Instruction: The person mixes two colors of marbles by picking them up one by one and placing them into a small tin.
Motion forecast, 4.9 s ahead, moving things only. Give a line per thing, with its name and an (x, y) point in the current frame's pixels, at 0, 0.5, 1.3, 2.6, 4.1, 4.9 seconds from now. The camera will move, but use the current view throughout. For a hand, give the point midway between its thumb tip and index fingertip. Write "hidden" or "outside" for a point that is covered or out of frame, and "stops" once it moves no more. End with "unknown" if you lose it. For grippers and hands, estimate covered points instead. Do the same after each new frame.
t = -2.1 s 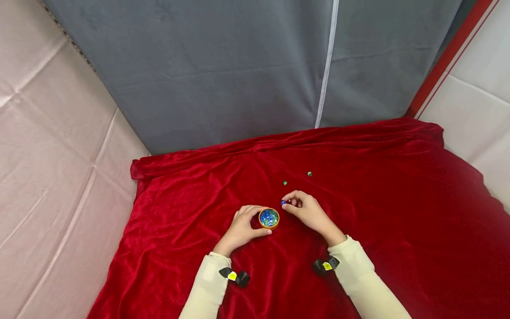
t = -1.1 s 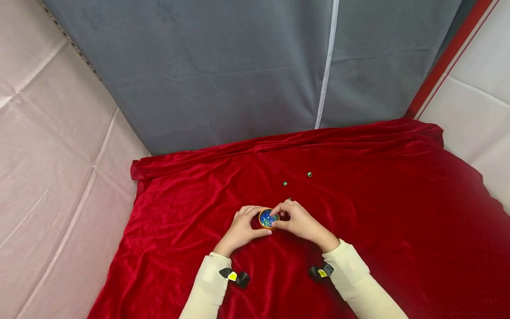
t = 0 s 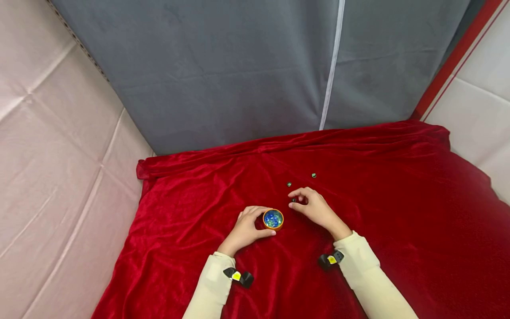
dark blue glass marble: (293, 200) (293, 200) (295, 199) (271, 219) hidden hidden
right hand: (290, 203) (294, 201) (294, 201) (270, 224) (297, 179) (302, 179)

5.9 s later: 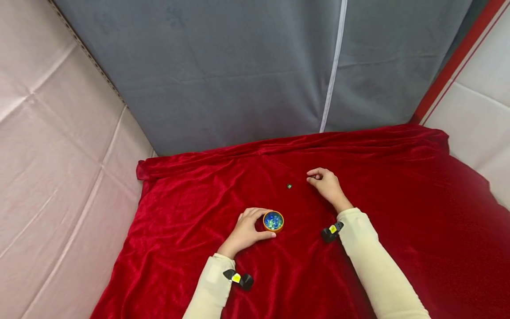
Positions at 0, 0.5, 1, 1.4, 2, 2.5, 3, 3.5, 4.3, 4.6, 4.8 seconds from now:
light green glass marble: hidden (314, 178) (316, 178) (314, 177) (297, 184) (279, 204) (271, 218) stops
right hand: (309, 178) (314, 178) (317, 178) (315, 178) (297, 185) (278, 207) (275, 215) (283, 192) (290, 186) stops

